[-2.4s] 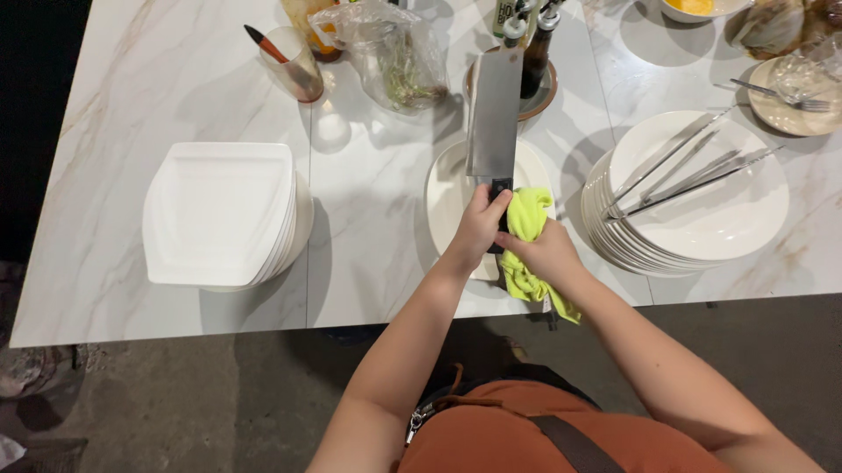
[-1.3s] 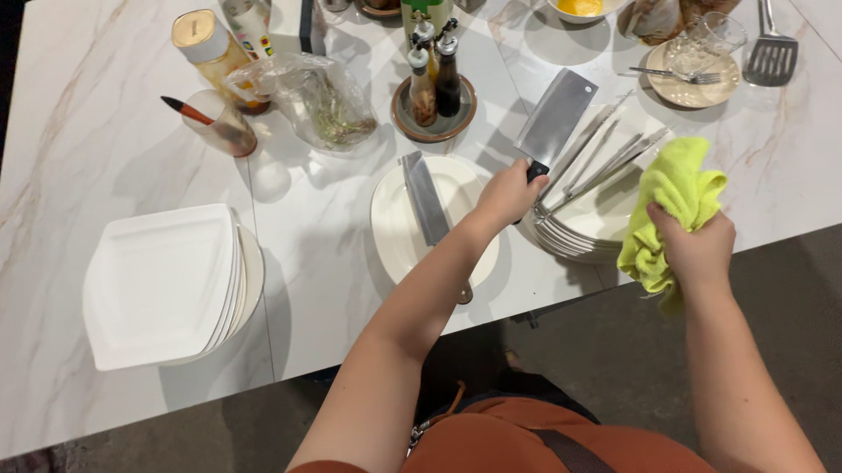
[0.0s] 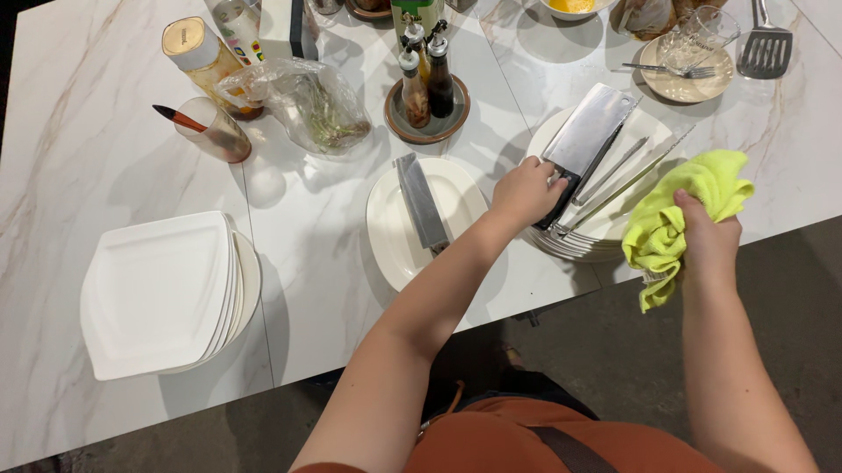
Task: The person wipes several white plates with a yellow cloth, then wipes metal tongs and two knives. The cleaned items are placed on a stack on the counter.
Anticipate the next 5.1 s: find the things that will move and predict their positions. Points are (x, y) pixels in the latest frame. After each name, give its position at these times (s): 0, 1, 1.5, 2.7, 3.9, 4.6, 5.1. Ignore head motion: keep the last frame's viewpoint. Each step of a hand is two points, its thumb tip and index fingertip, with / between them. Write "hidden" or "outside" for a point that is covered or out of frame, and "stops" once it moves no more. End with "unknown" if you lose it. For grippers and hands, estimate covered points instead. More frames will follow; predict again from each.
cleaver with black handle: (581, 142) (529, 165) stops
long knife with wooden handle: (425, 213) (412, 211) (426, 227) (412, 239) (411, 205) (411, 245) (405, 214)
yellow cloth: (679, 218) (533, 201) (417, 201) (428, 133) (396, 239) (461, 153) (390, 261)
left hand: (563, 182)/(554, 175) (439, 252)/(427, 258) (416, 239)/(431, 253) (385, 269)/(403, 297) (406, 288)/(390, 285) (404, 311)/(382, 309) (402, 298)/(386, 293)
right hand: (682, 193)/(691, 186) (527, 189)/(531, 169) (413, 237)/(423, 204) (443, 123)/(450, 138) (385, 251)/(394, 225) (450, 137)/(475, 135) (379, 277)/(381, 259)

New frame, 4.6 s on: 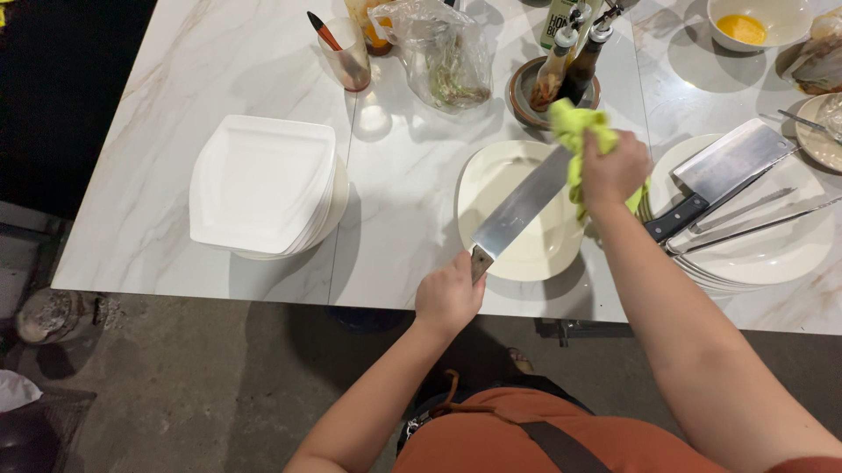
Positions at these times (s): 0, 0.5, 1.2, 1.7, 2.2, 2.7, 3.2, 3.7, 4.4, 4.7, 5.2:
cleaver with black handle: (722, 172) (722, 172) (722, 172) (722, 172) (722, 172) (722, 172) (722, 172) (722, 172) (712, 145) (679, 148) (633, 148)
long knife with wooden handle: (516, 217) (521, 187) (490, 188) (515, 157) (519, 163) (619, 95) (741, 141) (747, 146) (678, 140) (652, 138) (607, 135)
yellow cloth: (589, 147) (497, 223) (579, 175) (511, 248) (542, 230) (702, 208) outside outside (777, 255) (747, 253) (715, 241)
stack of round white plates: (737, 213) (737, 213) (737, 213) (737, 213) (737, 213) (737, 213) (737, 213) (750, 216) (686, 197) (660, 193) (625, 191)
metal tongs: (742, 210) (742, 210) (742, 210) (742, 210) (742, 210) (742, 210) (742, 210) (742, 210) (727, 179) (690, 181) (642, 189)
oval white plate: (521, 210) (521, 210) (521, 210) (521, 210) (521, 210) (521, 210) (521, 210) (521, 210) (510, 200) (493, 195) (472, 192)
left hand: (483, 277)/(464, 267) (486, 264)/(471, 255) (483, 255)/(470, 256) (490, 231)/(493, 224) (515, 221)/(508, 208) (598, 178)/(590, 168) (675, 209)/(678, 173) (675, 208)/(672, 182) (625, 198)/(624, 167) (596, 196)/(597, 159) (562, 197)/(560, 161)
right hand: (587, 128)/(612, 134) (479, 236)/(491, 219) (622, 142)/(598, 139) (497, 214)/(480, 215) (529, 202)/(524, 200) (698, 180)/(704, 166) outside outside/(839, 209) (777, 189)/(758, 192) (743, 189)/(724, 192) (734, 194)/(715, 196)

